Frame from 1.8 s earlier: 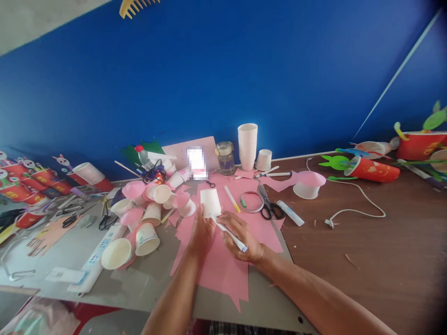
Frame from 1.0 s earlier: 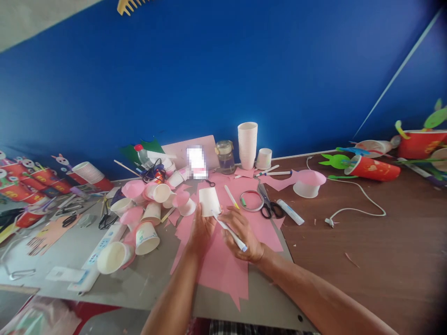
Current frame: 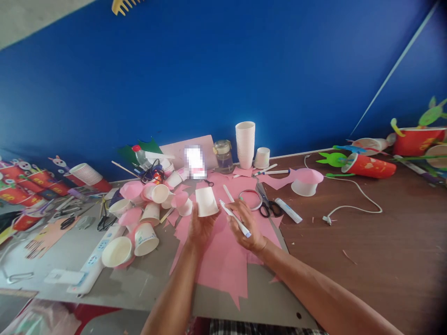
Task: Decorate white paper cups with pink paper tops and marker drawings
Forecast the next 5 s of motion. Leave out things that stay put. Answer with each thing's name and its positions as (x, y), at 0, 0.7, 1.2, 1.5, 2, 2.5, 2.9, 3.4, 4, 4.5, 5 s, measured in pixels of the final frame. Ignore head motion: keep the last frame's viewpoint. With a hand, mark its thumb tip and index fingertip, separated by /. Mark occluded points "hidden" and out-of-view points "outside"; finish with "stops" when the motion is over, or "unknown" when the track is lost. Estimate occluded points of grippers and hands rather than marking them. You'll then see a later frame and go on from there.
white marker with blue end: (236, 220) (233, 227) (232, 227) (234, 225) (234, 227) (235, 220) (232, 221) (232, 226) (231, 223) (232, 225) (244, 209)
right hand: (230, 218)/(223, 208) (227, 226)/(218, 216) (226, 225)/(218, 217) (228, 222)/(220, 216) (228, 224)/(221, 219) (229, 218)/(224, 211) (227, 221)/(221, 212) (226, 223)/(220, 217) (226, 223)/(218, 214) (226, 223)/(220, 217) (235, 207)/(232, 195)

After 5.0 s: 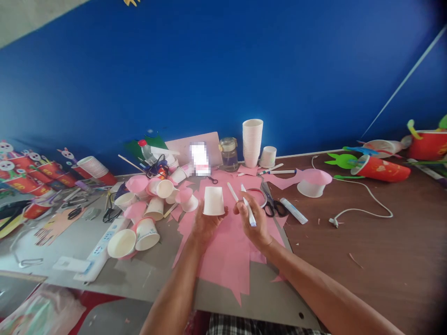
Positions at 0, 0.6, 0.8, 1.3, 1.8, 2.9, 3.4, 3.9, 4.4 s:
white paper cup: (214, 201) (222, 202) (223, 202) (220, 200) (218, 198) (214, 197) (210, 195) (216, 198) (209, 196)
white marker with blue end: (249, 207) (245, 205) (246, 203) (242, 206) (246, 208) (238, 222) (239, 219) stops
left hand: (202, 197)/(216, 197) (212, 199)/(226, 197) (215, 201)/(221, 198) (207, 202)/(230, 196) (207, 204)/(223, 196) (205, 202)/(217, 191) (200, 201)/(213, 192) (209, 203)/(217, 197) (200, 200)/(209, 193)
right hand: (240, 205)/(237, 193) (235, 207)/(237, 193) (237, 205)/(238, 193) (233, 208)/(232, 196) (240, 209)/(234, 197) (233, 218)/(227, 215) stops

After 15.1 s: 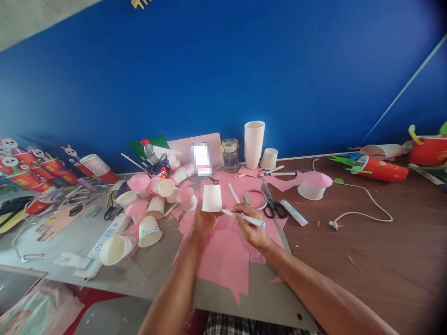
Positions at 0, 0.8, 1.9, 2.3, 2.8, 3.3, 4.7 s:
white marker with blue end: (244, 218) (246, 217) (248, 210) (247, 209) (247, 208) (247, 209) (237, 212)
right hand: (234, 213)/(231, 214) (234, 212)/(231, 214) (236, 207)/(235, 207) (236, 207)/(234, 212) (236, 207)/(234, 211) (236, 207)/(234, 211) (236, 211)/(226, 201)

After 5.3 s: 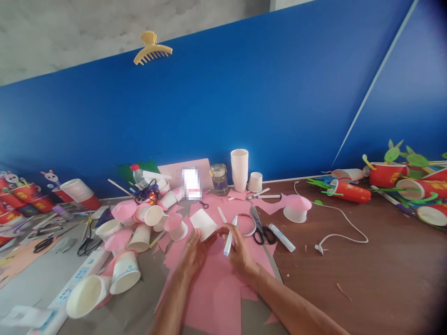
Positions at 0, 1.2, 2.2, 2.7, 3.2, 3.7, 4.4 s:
white marker with blue end: (230, 236) (229, 258) (227, 259) (230, 253) (227, 256) (228, 257) (228, 249)
right hand: (226, 237)/(220, 227) (219, 257)/(210, 246) (219, 252)/(210, 246) (224, 246)/(217, 243) (220, 254)/(213, 246) (222, 253)/(213, 245) (222, 250)/(217, 237)

